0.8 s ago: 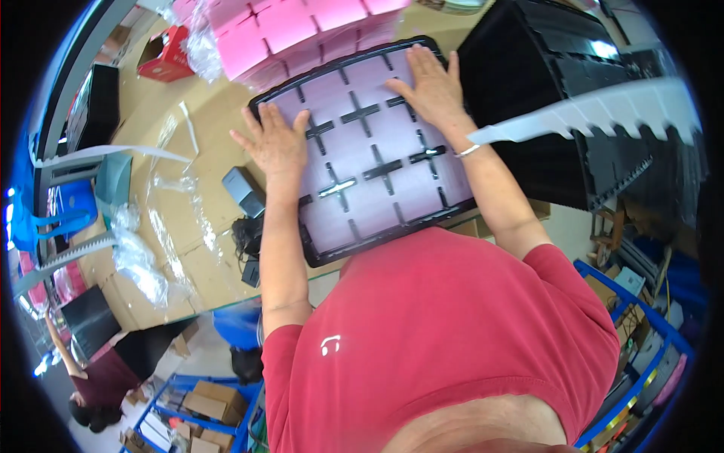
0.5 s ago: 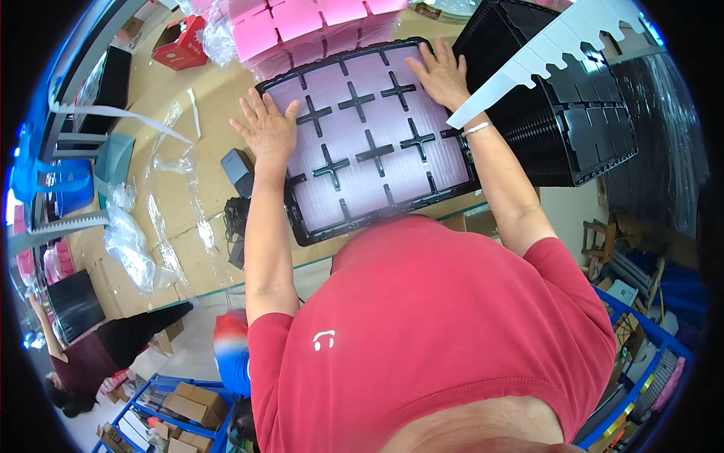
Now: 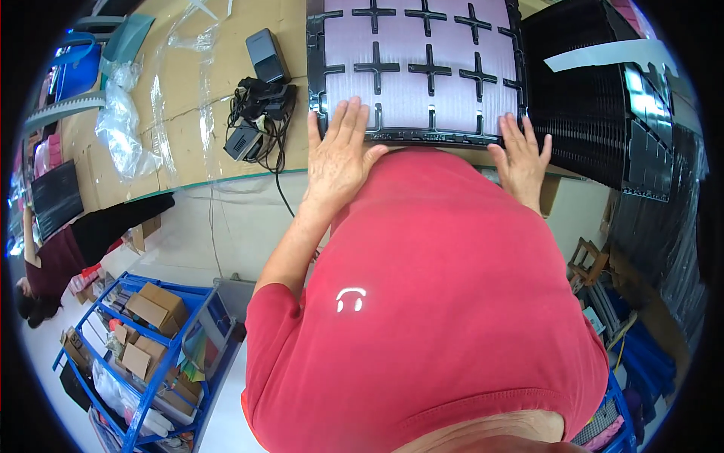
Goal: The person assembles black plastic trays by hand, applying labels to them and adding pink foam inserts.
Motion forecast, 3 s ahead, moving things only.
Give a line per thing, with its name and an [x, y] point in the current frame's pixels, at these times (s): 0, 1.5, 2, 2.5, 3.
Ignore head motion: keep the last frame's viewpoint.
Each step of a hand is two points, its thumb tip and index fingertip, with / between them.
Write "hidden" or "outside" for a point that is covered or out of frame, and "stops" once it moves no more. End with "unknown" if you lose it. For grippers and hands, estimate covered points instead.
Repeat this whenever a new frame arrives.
left hand: [381, 149]/[363, 108] [359, 138]/[331, 94] [367, 152]/[357, 106] [353, 151]/[326, 114] [324, 92]/[296, 82]
right hand: [489, 146]/[505, 119] [493, 155]/[518, 131] [481, 147]/[496, 120] [484, 143]/[493, 119] [524, 107]/[519, 112]

